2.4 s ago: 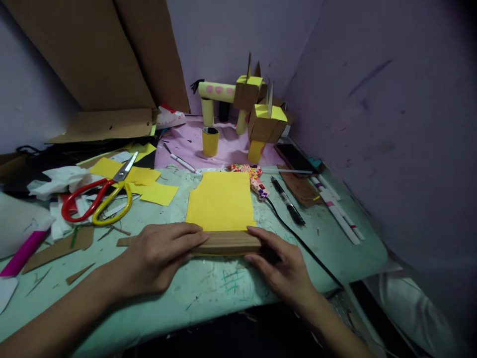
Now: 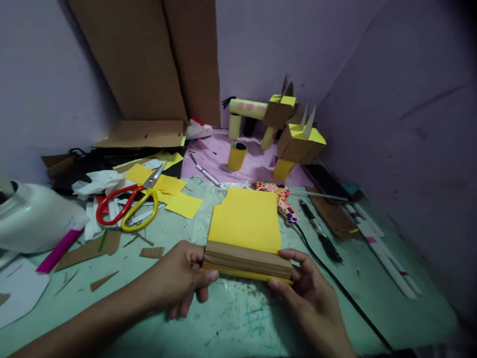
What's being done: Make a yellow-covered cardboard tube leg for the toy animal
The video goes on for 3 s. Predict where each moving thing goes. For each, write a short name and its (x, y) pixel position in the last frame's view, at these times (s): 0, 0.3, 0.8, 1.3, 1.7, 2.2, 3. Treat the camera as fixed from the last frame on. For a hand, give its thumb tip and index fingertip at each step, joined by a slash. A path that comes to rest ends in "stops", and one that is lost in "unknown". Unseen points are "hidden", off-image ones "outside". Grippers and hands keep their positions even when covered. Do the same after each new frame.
brown cardboard tube: (247, 262) (247, 260) (248, 272) (251, 275) (252, 278) (250, 276) (248, 264)
left hand: (225, 278)/(215, 281) (225, 279)/(215, 289) (220, 296)/(208, 309) (206, 214)/(207, 210) (231, 212)/(231, 204) (194, 246)/(201, 235) (225, 274)/(212, 295)
right hand: (271, 275)/(280, 254) (272, 276)/(280, 256) (273, 287)/(276, 267) (277, 291)/(278, 272) (278, 291)/(279, 274) (276, 289)/(277, 270) (276, 288)/(278, 256)

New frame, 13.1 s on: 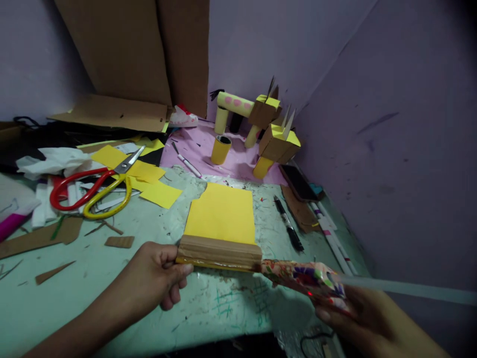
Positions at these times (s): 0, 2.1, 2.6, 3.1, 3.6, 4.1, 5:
floral-patterned hot glue gun: (309, 278) (262, 197) (262, 201) stops
right hand: (310, 301)/(290, 286) (262, 216)/(263, 207) (262, 222)/(268, 204) (261, 276)/(274, 227) (248, 277)/(269, 232) (249, 267)/(265, 233) (248, 268)/(263, 236)

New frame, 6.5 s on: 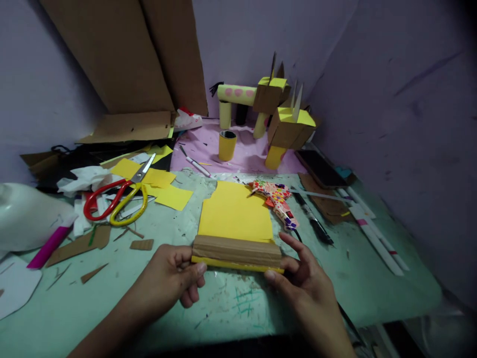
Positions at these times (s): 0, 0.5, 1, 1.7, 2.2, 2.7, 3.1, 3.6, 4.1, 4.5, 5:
floral-patterned hot glue gun: (275, 197) (275, 197) (275, 197) (275, 197) (275, 197) (270, 186) stops
left hand: (214, 265)/(202, 282) (211, 262)/(201, 282) (212, 260)/(202, 281) (212, 262)/(202, 285) (209, 261)/(199, 287) (208, 262)/(199, 288) (208, 263)/(199, 287) (210, 265)/(200, 284) (207, 259)/(198, 286) stops
right hand: (267, 266)/(279, 234) (266, 267)/(278, 235) (273, 269)/(279, 236) (271, 273)/(277, 240) (295, 241)/(300, 207) (289, 213)/(292, 190) (246, 292)/(248, 249) (242, 265)/(244, 230) (306, 281)/(313, 258) (294, 202)/(294, 205) (289, 252)/(295, 215)

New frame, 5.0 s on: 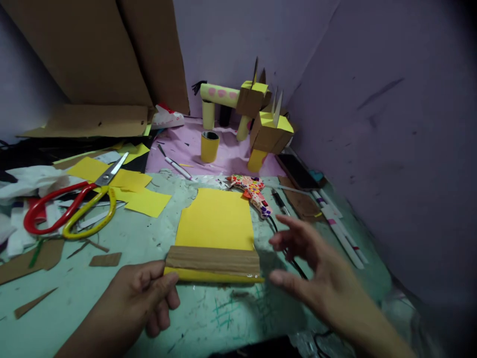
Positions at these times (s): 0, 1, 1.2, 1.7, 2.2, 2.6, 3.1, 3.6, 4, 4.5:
left hand: (184, 271)/(173, 304) (189, 283)/(177, 300) (189, 281)/(177, 300) (186, 280)/(175, 302) (190, 280)/(178, 298) stops
right hand: (268, 258)/(275, 220) (254, 280)/(262, 239) (253, 279)/(260, 242) (250, 279)/(258, 251) (264, 289)/(274, 255) (264, 278)/(277, 260) (259, 270)/(269, 248) (261, 270)/(271, 254) (261, 266)/(268, 260) (260, 266)/(264, 263)

